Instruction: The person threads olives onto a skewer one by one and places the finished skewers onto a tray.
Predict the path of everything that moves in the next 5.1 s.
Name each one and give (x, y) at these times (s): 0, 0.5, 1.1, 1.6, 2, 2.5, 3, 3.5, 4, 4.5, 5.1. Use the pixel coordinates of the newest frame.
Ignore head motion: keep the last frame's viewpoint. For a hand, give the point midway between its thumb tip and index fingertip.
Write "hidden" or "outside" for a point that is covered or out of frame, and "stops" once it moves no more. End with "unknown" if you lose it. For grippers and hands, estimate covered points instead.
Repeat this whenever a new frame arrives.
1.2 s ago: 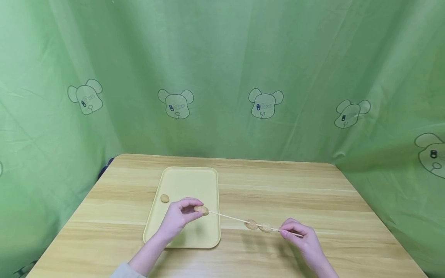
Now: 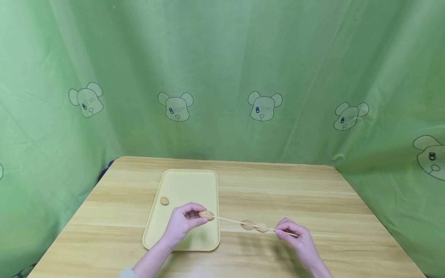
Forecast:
wooden skewer with olives: (249, 225) (245, 223) (242, 222) (238, 220) (238, 221) (238, 221) (236, 221) (235, 222) (234, 222) (235, 220) (244, 215)
tan olive: (207, 215) (207, 215) (206, 213) (204, 210) (206, 212) (210, 215) (214, 217) (217, 219) (216, 218) (217, 215) (228, 210)
left hand: (217, 214) (217, 215) (218, 211) (214, 209) (216, 211) (220, 213) (224, 215) (226, 217) (227, 218) (228, 213) (199, 202)
right hand: (286, 231) (283, 230) (280, 229) (275, 227) (273, 227) (273, 227) (272, 227) (270, 227) (269, 227) (270, 227) (279, 224)

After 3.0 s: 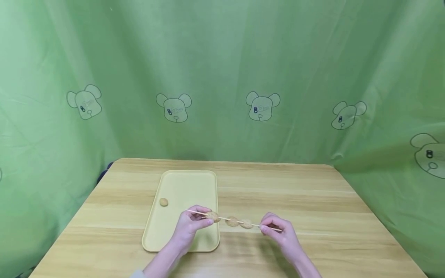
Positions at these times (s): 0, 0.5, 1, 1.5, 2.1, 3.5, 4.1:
wooden skewer with olives: (234, 221) (233, 222) (233, 222) (234, 220) (243, 215) (247, 216) (247, 216)
tan olive: (213, 217) (215, 219) (214, 218) (216, 216) (227, 210) (230, 211) (230, 211)
left hand: (223, 216) (225, 217) (225, 218) (227, 213) (198, 202) (176, 196) (179, 196)
right hand: (270, 227) (269, 227) (268, 227) (269, 227) (278, 223) stops

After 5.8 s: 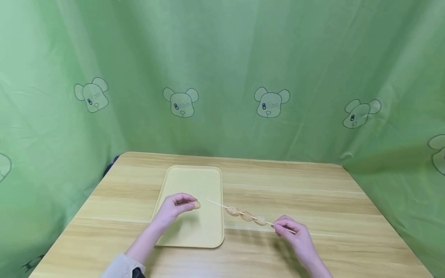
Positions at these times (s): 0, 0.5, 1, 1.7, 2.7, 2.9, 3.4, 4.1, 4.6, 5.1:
wooden skewer with olives: (250, 215) (250, 219) (250, 221) (251, 222) (250, 222) (248, 222) (246, 222) (243, 221) (241, 220) (240, 220)
tan olive: (232, 212) (232, 215) (233, 216) (233, 218) (232, 219) (231, 218) (229, 217) (227, 217) (223, 216) (223, 216)
tan olive: (195, 205) (197, 207) (197, 205) (198, 207) (201, 208) (202, 209) (203, 208) (204, 211) stops
left hand: (207, 201) (209, 204) (208, 203) (209, 205) (212, 206) (213, 207) (213, 207) (214, 210) stops

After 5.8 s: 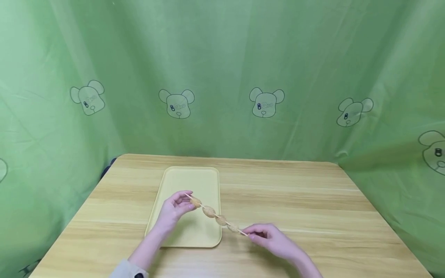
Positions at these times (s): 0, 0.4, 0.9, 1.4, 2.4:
wooden skewer with olives: (218, 216) (212, 217) (207, 197) (190, 197) (187, 204)
tan olive: (209, 212) (200, 203) (199, 181) (185, 183) (188, 191)
tan olive: (196, 202) (191, 191) (195, 170) (182, 174) (188, 181)
left hand: (205, 199) (197, 189) (175, 193) (166, 217) (167, 225)
right hand: (256, 235) (239, 235) (225, 215) (206, 212) (194, 218)

